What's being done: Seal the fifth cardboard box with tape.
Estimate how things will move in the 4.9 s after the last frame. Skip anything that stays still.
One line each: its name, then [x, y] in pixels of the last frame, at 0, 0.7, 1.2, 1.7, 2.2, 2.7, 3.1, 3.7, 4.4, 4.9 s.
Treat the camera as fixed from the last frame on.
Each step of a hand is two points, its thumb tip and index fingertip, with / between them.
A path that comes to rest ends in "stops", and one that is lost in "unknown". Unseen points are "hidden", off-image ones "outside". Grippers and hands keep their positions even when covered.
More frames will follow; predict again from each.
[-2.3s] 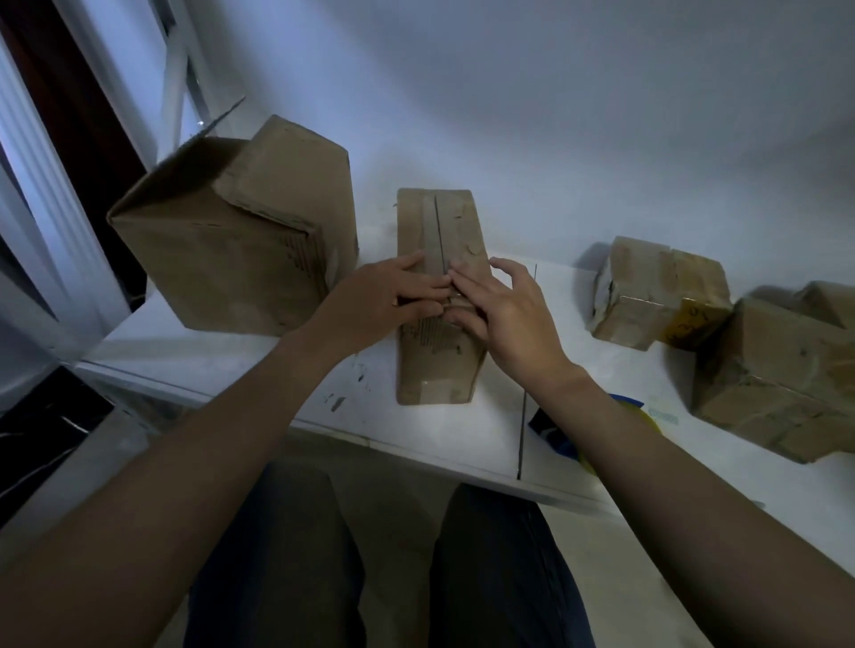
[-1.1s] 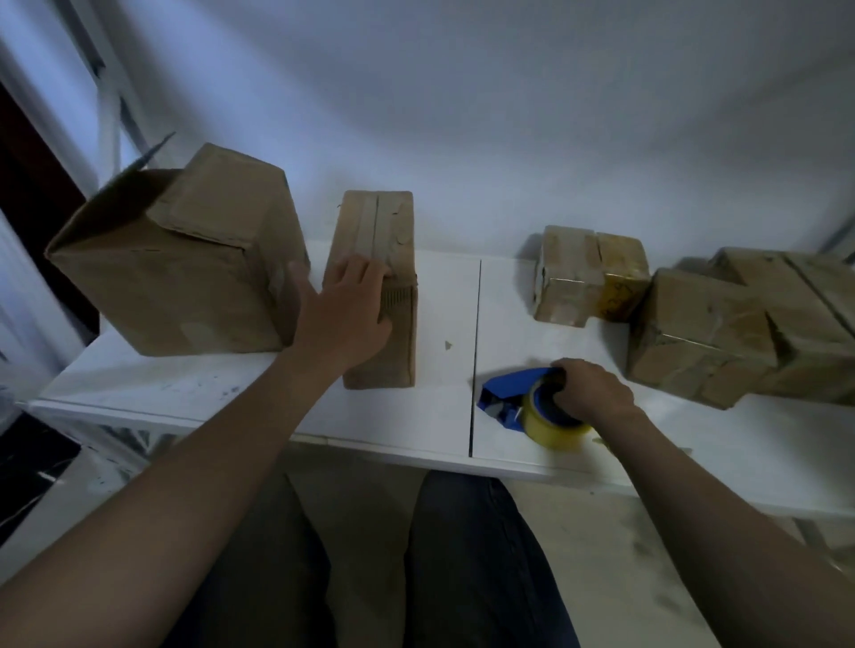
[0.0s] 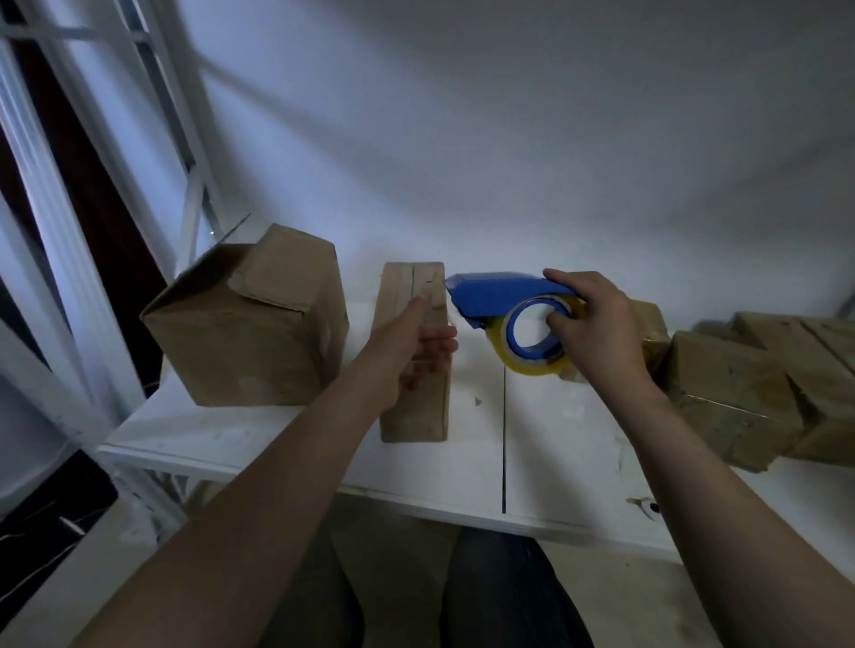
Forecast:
blue tape dispenser with tape roll: [517, 318] [484, 318] [461, 320] [468, 315] [520, 331] [505, 330] [495, 337] [488, 344] [475, 345] [477, 341]
left hand: [426, 290]/[458, 339] [421, 323]/[425, 337] [391, 315]/[386, 320] [389, 316]/[391, 328] [361, 330]/[367, 347] [353, 333]/[358, 352] [361, 341]/[369, 358] [356, 340]/[357, 345] [397, 315]/[394, 303] [403, 316]/[394, 303]
right hand: [556, 315]/[549, 272] [529, 315]/[519, 269] [498, 328]/[498, 259] [513, 332]/[491, 278] [557, 354]/[545, 298] [541, 349]/[527, 300] [531, 357]/[516, 307] [522, 368]/[510, 318] [507, 371]/[494, 320] [509, 362]/[502, 315]

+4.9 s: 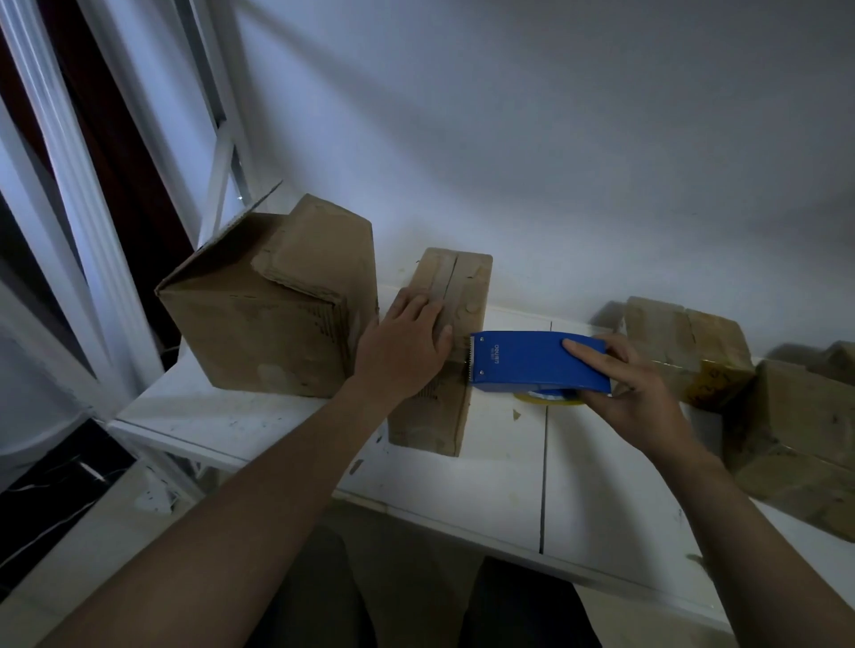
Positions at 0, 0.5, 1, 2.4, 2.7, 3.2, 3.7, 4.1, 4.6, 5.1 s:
narrow brown cardboard box: [441, 347] [445, 353] [446, 352] [440, 352] [443, 357] [461, 390] [459, 386] [464, 387] [467, 382] [461, 374]
blue tape dispenser with tape roll: [540, 365] [599, 381] [563, 381] [589, 466] stops
left hand: [448, 322]/[436, 301] [442, 325]/[438, 310] [482, 345]/[469, 311] [402, 315]/[376, 298] [403, 339]/[388, 328] [428, 378]/[410, 349] [445, 359]/[424, 349] [431, 351]/[431, 339] [418, 348]/[433, 348] [404, 353]/[426, 365]
right hand: [570, 387]/[570, 333] [635, 410]/[630, 352] [585, 396]/[564, 349] [530, 383]/[541, 355] [489, 355]/[479, 340] [514, 375]/[498, 375] [454, 368]/[493, 339] [495, 366]/[498, 347] [526, 358]/[514, 400] [510, 372]/[506, 364]

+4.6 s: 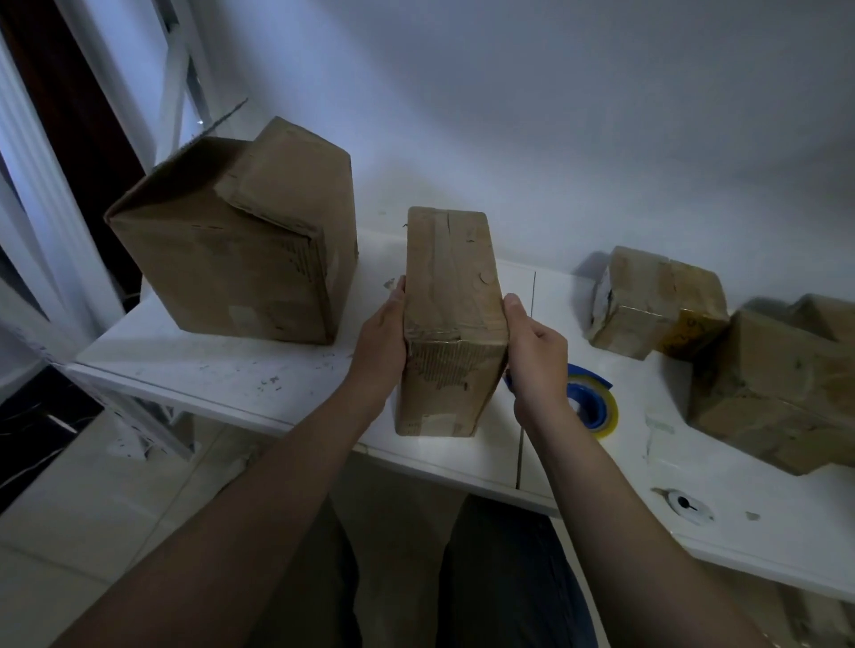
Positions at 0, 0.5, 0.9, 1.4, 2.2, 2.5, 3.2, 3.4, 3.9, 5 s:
narrow brown cardboard box: [452, 323] [445, 318] [447, 315] [442, 315] [418, 314] [413, 316] [411, 344] [390, 353] [354, 375] [441, 421]
left hand: [401, 286]/[417, 289] [386, 293]/[409, 307] [386, 283]/[390, 281] [464, 328]/[455, 265] [392, 324]/[373, 265] [442, 320]/[416, 273] [305, 339]/[327, 290] [325, 307]/[344, 265] [397, 388]/[393, 344] [426, 517]/[426, 389]
right hand: [514, 298]/[499, 341] [495, 315]/[491, 307] [502, 345]/[496, 331] [459, 314]/[447, 275] [430, 351]/[448, 282] [459, 334]/[438, 277] [457, 276]/[451, 247] [472, 256]/[463, 220] [502, 338]/[444, 310] [486, 491]/[483, 411]

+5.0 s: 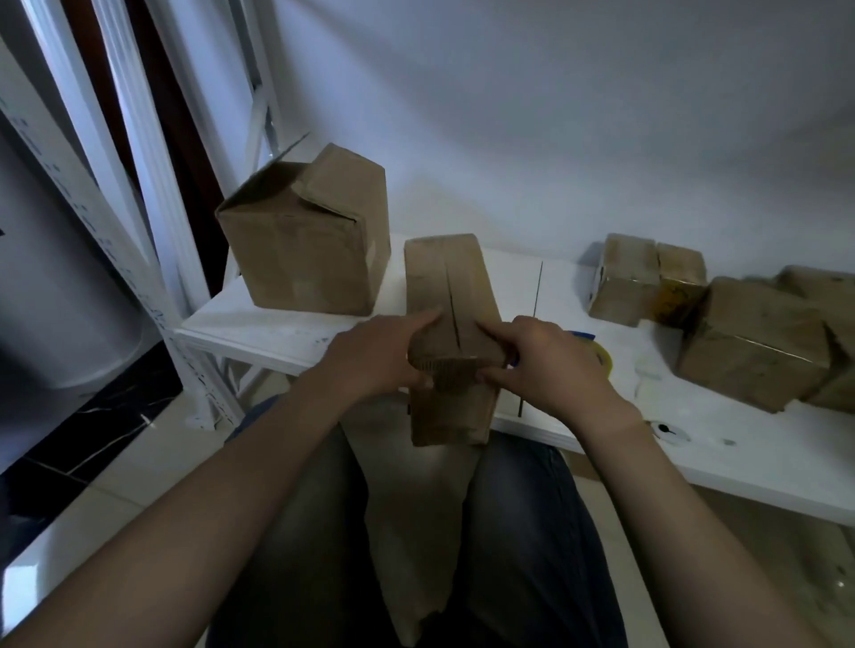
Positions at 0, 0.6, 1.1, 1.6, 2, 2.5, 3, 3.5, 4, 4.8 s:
narrow brown cardboard box: [452, 339] [455, 278] stops
blue tape dispenser with tape roll: [583, 355] [583, 355] [559, 360] [579, 349] [564, 251] [525, 243] [511, 233] [509, 229] [501, 230] [513, 229]
left hand: [437, 383]/[437, 301] [434, 280]/[437, 240] [468, 291]/[482, 253] [469, 282]/[481, 253] [479, 233]/[481, 254] [458, 214]/[466, 241] [456, 218]/[459, 249] [457, 227]/[450, 246] [450, 237]/[435, 235] [435, 231]/[437, 253]
right hand: [479, 368]/[477, 316] [475, 294]/[473, 253] [585, 359]/[582, 333] [612, 360]/[616, 334] [589, 272]/[610, 234] [553, 263]/[575, 220] [537, 257]/[561, 215] [531, 252]/[554, 214] [525, 253]/[545, 216] [539, 247]/[561, 213]

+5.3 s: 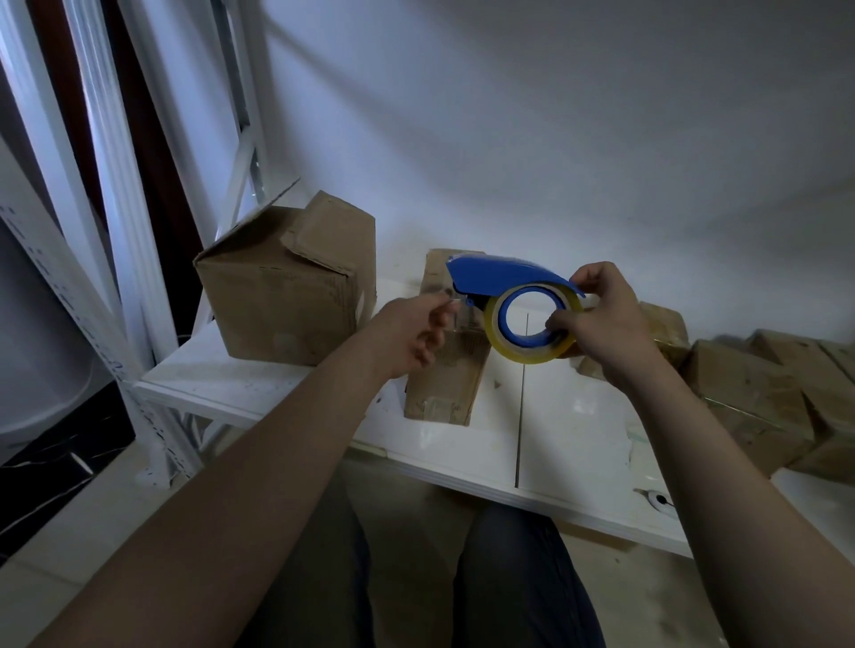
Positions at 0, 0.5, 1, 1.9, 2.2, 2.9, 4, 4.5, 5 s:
narrow brown cardboard box: [449, 339] [449, 339] [449, 339] [449, 339] [449, 339] [449, 339] [440, 325] stops
blue tape dispenser with tape roll: [517, 306] [520, 315] [572, 313] [587, 324] [579, 326] [550, 335] [529, 343] stops
left hand: [451, 297]/[456, 315] [435, 304]/[423, 310] [406, 294]/[412, 313] [395, 309]/[400, 323] [397, 319]/[401, 332] [408, 320]/[404, 349] [442, 303]/[374, 283] [394, 294]/[400, 306] [467, 304]/[437, 287]
right hand: [546, 318]/[570, 282] [552, 337]/[545, 269] [604, 331]/[591, 278] [618, 348]/[612, 303] [608, 345]/[602, 302] [575, 356]/[567, 317] [555, 371]/[549, 326] stops

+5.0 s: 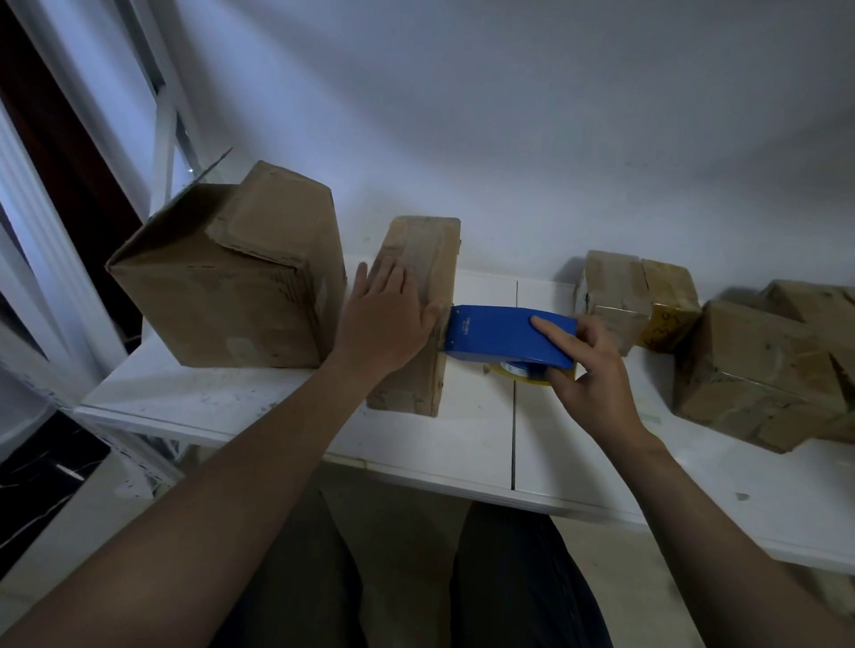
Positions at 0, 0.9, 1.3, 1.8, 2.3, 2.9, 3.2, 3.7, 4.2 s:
narrow brown cardboard box: [414, 315] [418, 313] [416, 315] [416, 314] [414, 315] [422, 351] stops
blue tape dispenser with tape roll: [513, 339] [533, 329] [532, 333] [540, 416] [538, 427] stops
left hand: [440, 294]/[405, 272] [455, 309]/[404, 270] [451, 308]/[405, 270] [455, 323]/[404, 270] [413, 283]/[396, 251] [404, 333]/[394, 353] [399, 335]/[390, 349] [375, 333]/[390, 382] [366, 324]/[389, 334]
right hand: [547, 366]/[537, 314] [572, 342]/[549, 294] [547, 321]/[517, 287] [581, 420]/[572, 406] [534, 374]/[536, 355] [453, 330]/[465, 330] [416, 343]/[460, 332] [467, 338]/[452, 366] [490, 339]/[463, 349]

